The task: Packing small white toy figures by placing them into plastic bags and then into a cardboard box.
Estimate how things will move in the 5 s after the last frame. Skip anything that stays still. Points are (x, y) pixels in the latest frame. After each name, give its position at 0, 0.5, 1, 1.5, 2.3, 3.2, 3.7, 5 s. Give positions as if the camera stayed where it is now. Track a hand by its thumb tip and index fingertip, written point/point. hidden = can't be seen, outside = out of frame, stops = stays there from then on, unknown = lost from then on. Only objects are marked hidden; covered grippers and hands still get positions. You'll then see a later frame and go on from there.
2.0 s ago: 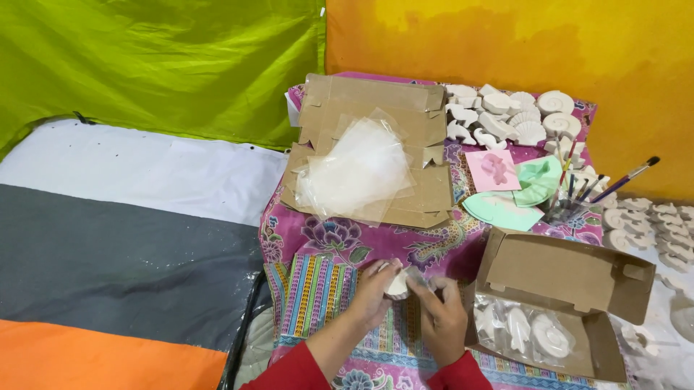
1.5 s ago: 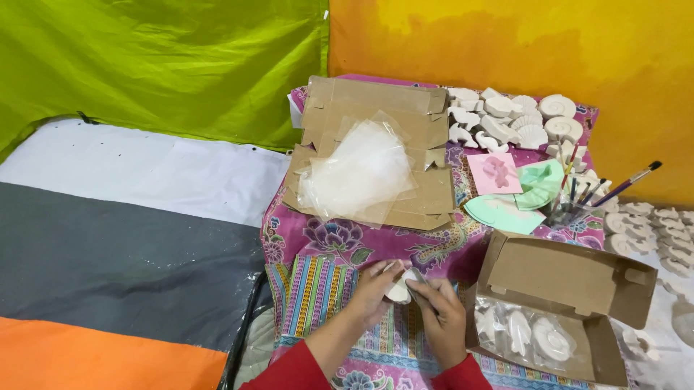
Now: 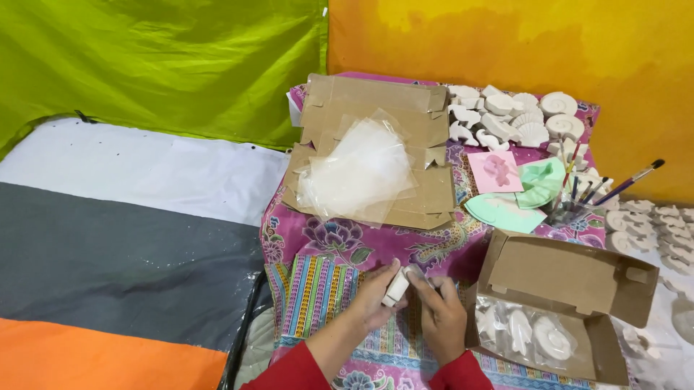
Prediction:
white plaster shell figure: (396, 287) (396, 289) (398, 291) (403, 294) (402, 294) (404, 295) (408, 283) (410, 279)
small gray sanding pad: (419, 281) (420, 283) (421, 289) (427, 285) (423, 289) (429, 284) (440, 282) (412, 295)
left hand: (399, 262)/(408, 270) (400, 263)/(412, 274) (404, 266)/(413, 273) (408, 271)/(417, 277) (405, 269)/(415, 278) (410, 271)/(418, 278) (411, 283)/(412, 272) (408, 274)/(414, 276)
right hand: (423, 292)/(413, 273) (424, 296)/(418, 278) (422, 295)/(421, 271) (426, 287)/(427, 275) (422, 293)/(423, 280) (425, 289)/(431, 266) (441, 283)/(455, 263) (413, 299)/(414, 284)

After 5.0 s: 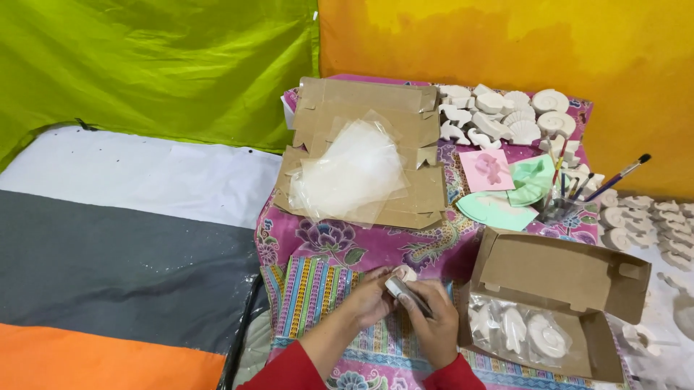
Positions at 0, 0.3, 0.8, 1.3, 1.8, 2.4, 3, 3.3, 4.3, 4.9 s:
white plaster shell figure: (403, 278) (405, 278) (406, 293) (400, 294) (407, 281) (403, 289) (403, 291) (397, 292) (401, 291) (393, 290)
small gray sanding pad: (404, 294) (405, 291) (428, 278) (413, 286) (401, 292) (424, 276) (427, 277) (411, 287) (420, 283) (407, 285)
left hand: (401, 273)/(407, 275) (403, 273)/(411, 272) (408, 285)/(417, 277) (406, 274)/(421, 274) (402, 272)/(414, 274) (405, 281)/(414, 280) (405, 280)/(413, 280) (402, 275)/(412, 276) (402, 280)/(409, 274) (400, 273)/(409, 277)
right hand: (405, 298)/(407, 283) (407, 293)/(410, 280) (430, 280)/(435, 269) (417, 289)/(419, 276) (408, 296)/(409, 281) (426, 281)/(426, 265) (437, 289)/(429, 271) (417, 300)/(412, 285) (423, 294)/(417, 277) (411, 297)/(402, 281)

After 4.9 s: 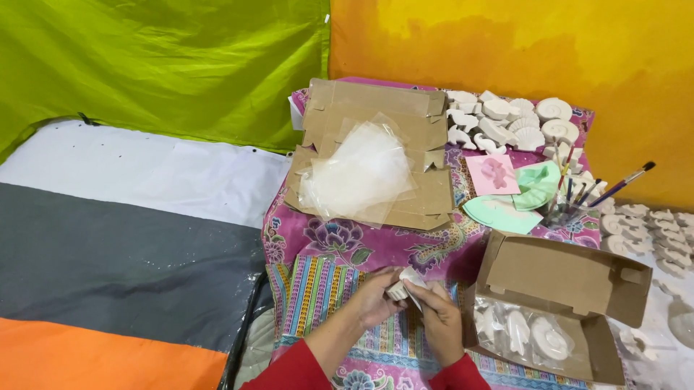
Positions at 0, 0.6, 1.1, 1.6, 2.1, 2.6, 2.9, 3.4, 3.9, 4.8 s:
small gray sanding pad: (413, 285) (423, 283) (416, 276) (423, 277) (418, 276) (425, 273) (425, 273) (428, 275) (409, 280) (419, 278)
right hand: (417, 296)/(408, 281) (435, 296)/(416, 282) (423, 289)/(419, 273) (422, 289)/(426, 275) (420, 287)/(418, 274) (425, 286)/(423, 272) (428, 286)/(423, 272) (429, 292)/(427, 275) (411, 296)/(407, 282) (425, 294)/(413, 275)

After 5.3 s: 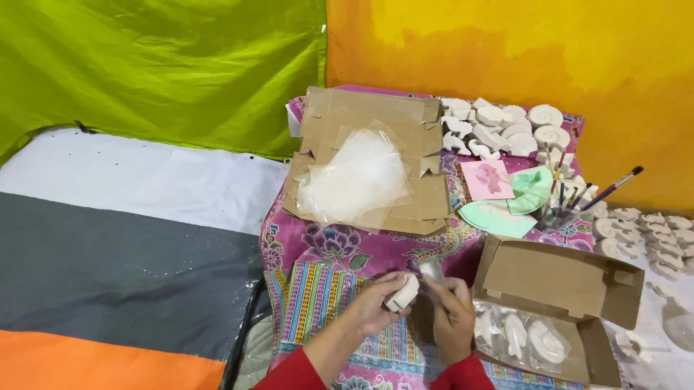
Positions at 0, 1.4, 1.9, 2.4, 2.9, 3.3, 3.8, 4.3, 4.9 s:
small gray sanding pad: (432, 275) (419, 278) (420, 277) (427, 277) (424, 280) (409, 284) (424, 283) (419, 284) (405, 294)
right hand: (433, 294)/(429, 276) (420, 291)/(418, 276) (423, 294)/(417, 277) (429, 292)/(424, 277) (427, 293)/(419, 280) (416, 301)/(409, 286) (427, 297)/(423, 280) (426, 296)/(418, 279) (420, 304)/(403, 289)

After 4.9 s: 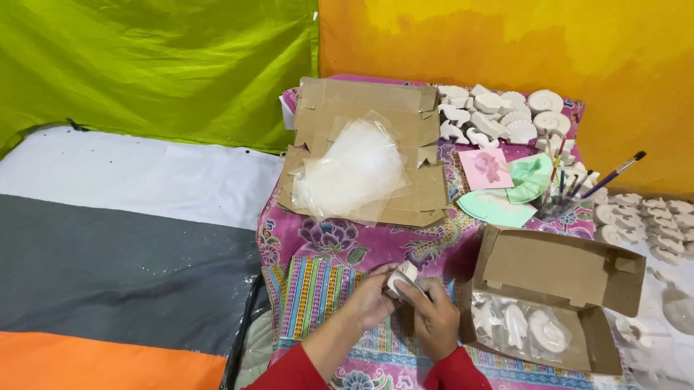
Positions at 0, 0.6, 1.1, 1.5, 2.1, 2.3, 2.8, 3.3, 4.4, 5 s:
small gray sanding pad: (404, 286) (424, 272) (407, 290) (431, 275) (390, 300) (409, 283) (392, 289) (408, 276) (399, 278) (405, 279)
left hand: (401, 272)/(409, 269) (407, 282)/(417, 275) (399, 265)/(414, 275) (388, 258)/(408, 253) (379, 256)/(393, 251) (384, 259)/(393, 252) (386, 256)/(397, 250) (382, 255)/(392, 249) (388, 256)/(401, 256) (386, 255)/(398, 252)
right hand: (419, 296)/(402, 282) (426, 284)/(419, 267) (410, 297)/(403, 277) (440, 286)/(432, 264) (395, 314)/(383, 292) (409, 296)/(407, 271) (399, 306)/(389, 280) (409, 292)/(411, 268) (399, 298)/(398, 275) (406, 297)/(407, 275)

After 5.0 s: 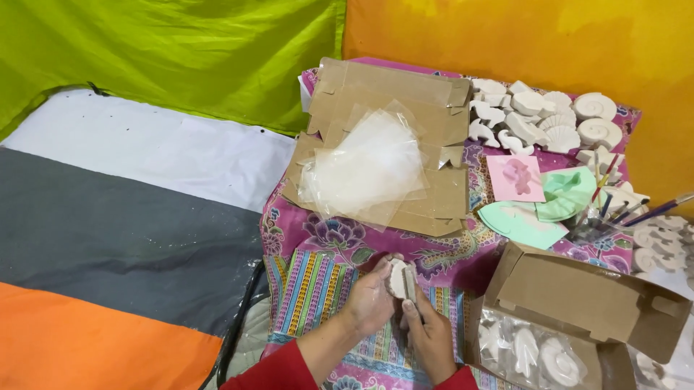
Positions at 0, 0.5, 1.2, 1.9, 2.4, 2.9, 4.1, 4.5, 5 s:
white plaster shell figure: (400, 280) (400, 275) (402, 277) (396, 274) (395, 277) (389, 284) (386, 283) (394, 285) (386, 279)
small gray sanding pad: (410, 287) (386, 298) (392, 297) (396, 296) (406, 286) (418, 285) (394, 289) (390, 289) (381, 302)
left hand: (391, 262)/(404, 260) (387, 259)/(401, 255) (389, 260)/(402, 259) (383, 257)/(398, 255) (384, 257)/(398, 255) (388, 258)/(401, 266) (385, 254)/(404, 273) (398, 265)/(408, 275) (382, 257)/(405, 265)
right hand: (408, 307)/(412, 282) (388, 321)/(389, 294) (392, 317)/(392, 288) (397, 319)/(397, 288) (410, 306)/(414, 279) (421, 306)/(422, 280) (398, 313)/(398, 287) (399, 311)/(398, 286) (392, 325)/(386, 300)

